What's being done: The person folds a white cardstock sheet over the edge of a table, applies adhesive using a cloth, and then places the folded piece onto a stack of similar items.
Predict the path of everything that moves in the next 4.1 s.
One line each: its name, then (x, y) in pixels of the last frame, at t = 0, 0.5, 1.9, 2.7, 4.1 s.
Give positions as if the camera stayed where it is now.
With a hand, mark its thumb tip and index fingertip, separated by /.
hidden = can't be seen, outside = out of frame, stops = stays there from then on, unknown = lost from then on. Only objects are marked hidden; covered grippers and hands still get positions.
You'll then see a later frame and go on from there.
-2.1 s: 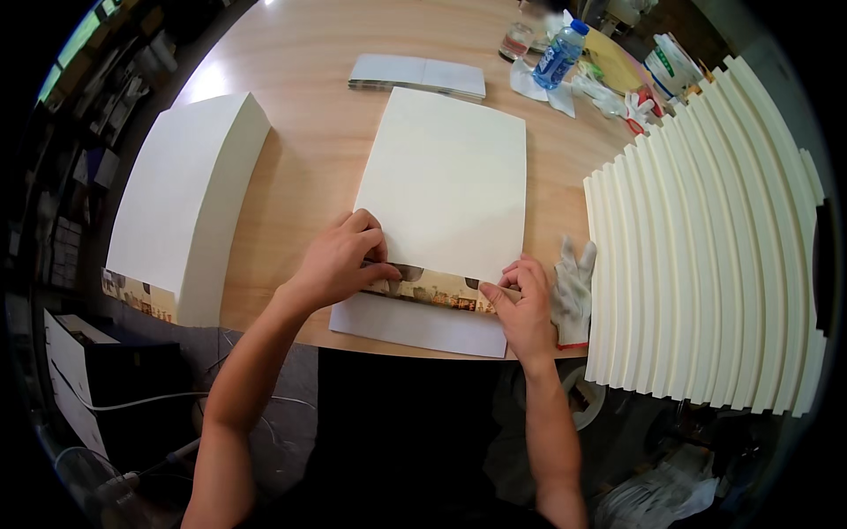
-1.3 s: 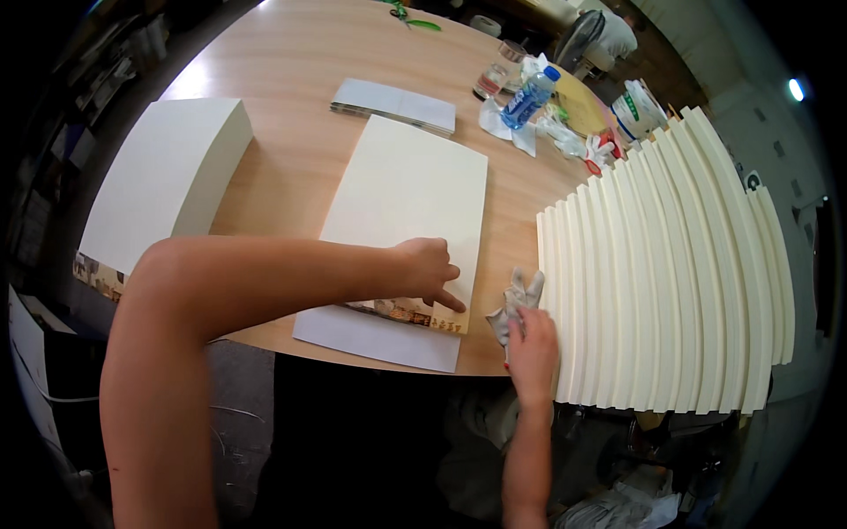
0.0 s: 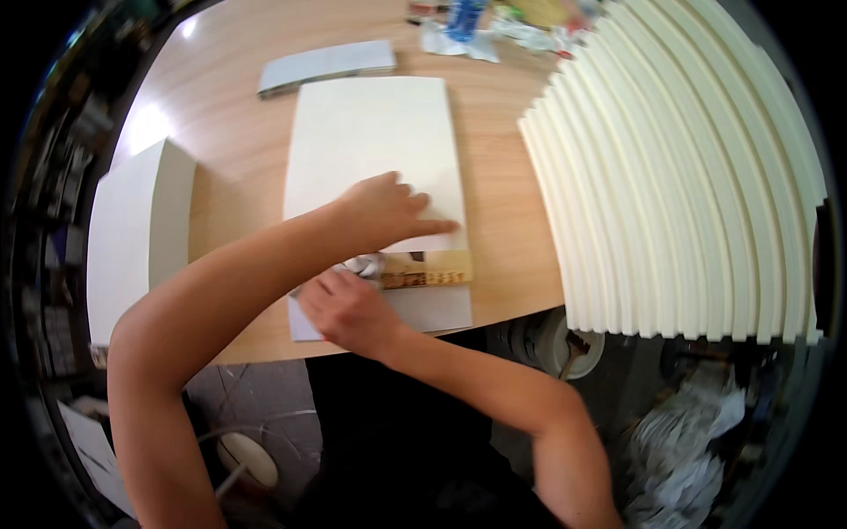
cream paper pad: (376, 165) (378, 174) (107, 254) (125, 274) (131, 264)
white work glove with red cuff: (357, 271) (521, 251) (513, 268) stops
printed paper binding strip: (394, 270) (394, 268) (125, 339) (157, 326) (163, 361)
left hand: (397, 230)/(457, 225) (366, 291)/(384, 246) (105, 335)/(86, 328) (144, 352)/(121, 338) (96, 370)/(105, 339)
right hand: (321, 307)/(319, 303) (520, 255)/(515, 244) (110, 152)/(118, 118) (161, 203)/(167, 200) (190, 110)/(178, 139)

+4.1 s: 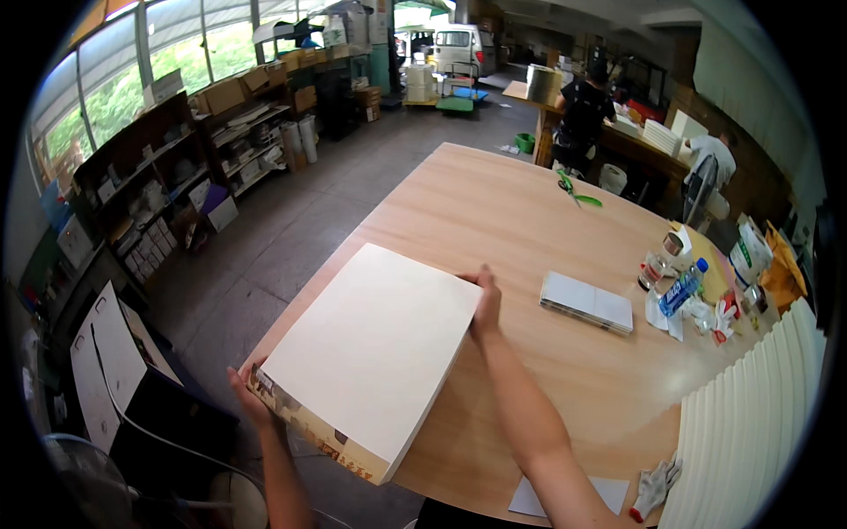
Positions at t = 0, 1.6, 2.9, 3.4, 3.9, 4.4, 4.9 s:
cream paper pad: (371, 350) (391, 352) stops
cream paper pad: hidden hidden hidden hidden hidden (779, 420) (601, 411)
left hand: (226, 370)/(261, 361) (302, 435)/(272, 407) unknown
right hand: (492, 268)/(460, 278) (577, 379)/(565, 376) unknown

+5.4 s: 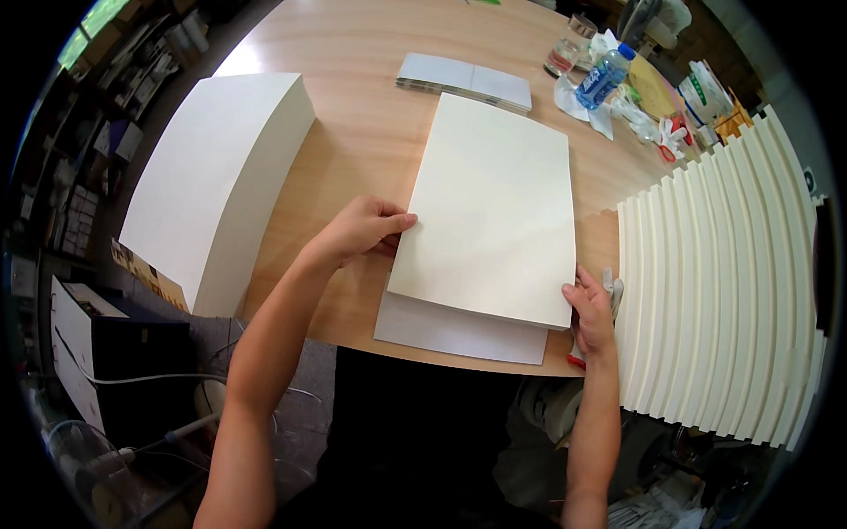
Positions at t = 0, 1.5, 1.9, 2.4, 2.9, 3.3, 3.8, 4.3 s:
white work glove with red cuff: (607, 298) (607, 298) (607, 298) (607, 298) (607, 298) (607, 298) (594, 314) (602, 316)
printed paper binding strip: (461, 332) (461, 332) (461, 332) (461, 332) (461, 332) (461, 332) (476, 333) (480, 324)
left hand: (415, 214)/(412, 227) (367, 314)/(372, 277) (369, 314)/(374, 277) (373, 309)/(378, 273) (375, 311)/(377, 269) (379, 312)/(384, 271) (459, 354)/(461, 340) (421, 321)/(439, 295)
right hand: (564, 285)/(558, 260) (550, 288)/(554, 278) (547, 291)/(552, 277) (547, 288)/(552, 272) (549, 298)/(555, 311) (550, 303)/(557, 312) (585, 336)/(575, 333) (524, 346)/(541, 309)

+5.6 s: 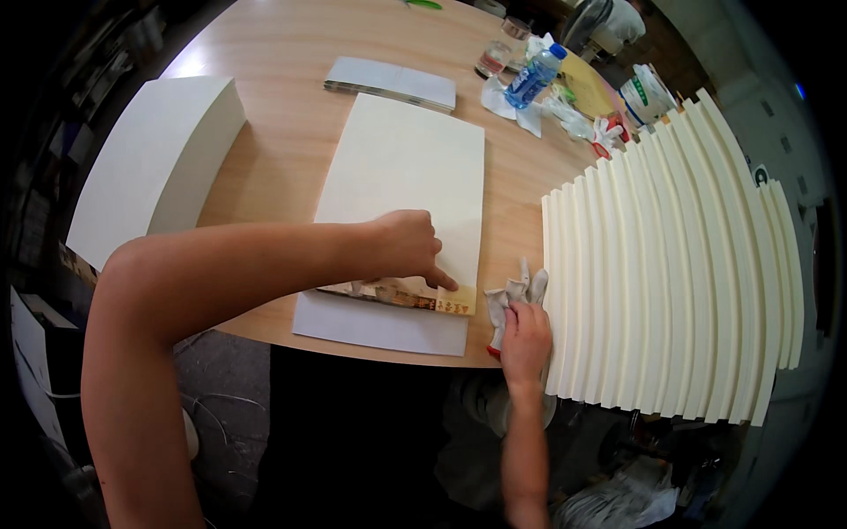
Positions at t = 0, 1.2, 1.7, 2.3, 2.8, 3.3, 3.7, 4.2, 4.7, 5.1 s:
cream paper pad: (410, 192) (403, 195) (409, 201) (396, 184) (125, 181) (130, 185) (136, 188) (132, 184) (114, 169) (114, 169)
white work glove with red cuff: (516, 302) (362, 292) (518, 308) (514, 317) stops
printed paper binding strip: (397, 294) (398, 292) (396, 285) (402, 229) (131, 258) (125, 261) (116, 280) (106, 292) (84, 275) (84, 275)
left hand: (377, 270)/(446, 290) (374, 274)/(444, 288) (358, 308)/(394, 278) (302, 170)/(308, 165) (96, 268)/(76, 231) (92, 268)/(79, 228) (54, 253)/(82, 232) (55, 276)/(77, 248) (46, 329)/(45, 304) (327, 350)/(335, 266)
right hand: (509, 312)/(512, 302) (366, 316)/(366, 308) (526, 322)/(522, 307) (440, 190)/(405, 193) (177, 137)/(183, 127) (221, 119)/(228, 137) (256, 55)/(245, 70) (246, 71)/(225, 89) (326, 122)/(328, 142) (413, 326)/(438, 286)

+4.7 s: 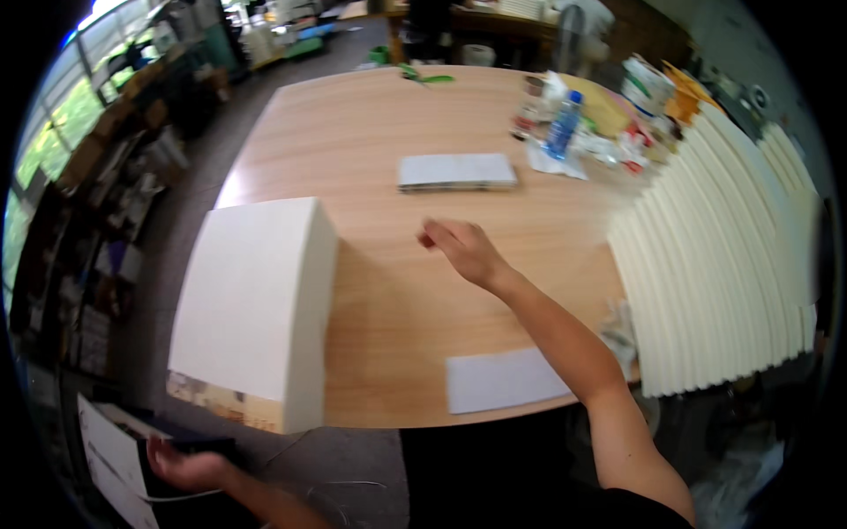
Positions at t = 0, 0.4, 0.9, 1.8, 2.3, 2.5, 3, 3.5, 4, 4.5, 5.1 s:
cream paper pad: hidden hidden (738, 201) (740, 193) (734, 148) (696, 143) (526, 226) (488, 285) stops
printed paper binding strip: (506, 380) (505, 373) (487, 387) (512, 394) stops
left hand: (160, 449)/(152, 425) (471, 418)/(468, 347) (445, 424)/(454, 359) (782, 272)/(806, 258) (797, 175)/(789, 154) (752, 116)/(739, 93) (440, 239)/(466, 244) (433, 318)/(431, 330) (427, 322)/(425, 331) (421, 410)/(421, 377) (421, 408)/(418, 377)
right hand: (425, 226)/(425, 241) (539, 378)/(550, 339) (513, 408)/(525, 358) (751, 347)/(786, 319) (765, 355)/(795, 323) (800, 384)/(785, 338) (651, 313)/(629, 272) (571, 330)/(559, 315) (566, 330)/(559, 312) (568, 334)/(565, 334) (563, 344)/(565, 328)

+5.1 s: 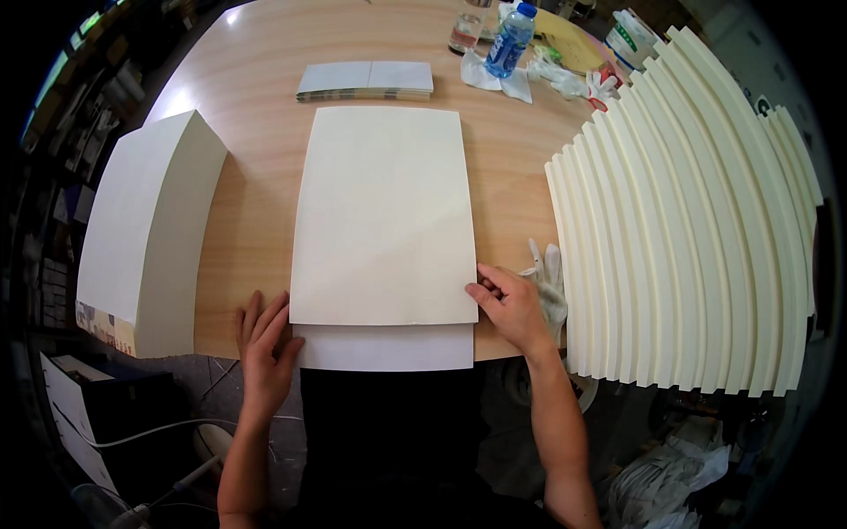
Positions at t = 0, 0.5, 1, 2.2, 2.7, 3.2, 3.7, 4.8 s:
cream paper pad: (385, 214) (384, 213) (382, 213) (385, 212) (384, 214) (386, 201) (388, 209) (387, 191)
white work glove with red cuff: (547, 284) (547, 284) (547, 284) (530, 285) (535, 289) (535, 289) (535, 289) (422, 295)
printed paper binding strip: (385, 346) (385, 346) (385, 346) (396, 344) (394, 334) (389, 314) (393, 309) (384, 310)
left hand: (296, 343)/(291, 306) (295, 343)/(291, 307) (297, 343)/(292, 306) (391, 373)/(390, 363) (337, 349)/(341, 323) (327, 321)/(320, 304) (344, 299)/(322, 293) (383, 289)/(435, 295)
right hand: (467, 288)/(475, 269) (466, 290)/(476, 272) (476, 301)/(492, 319) (519, 315)/(515, 302) (449, 353)/(454, 315) (448, 308)/(467, 305) (448, 295)/(466, 296) (412, 335)/(404, 324)

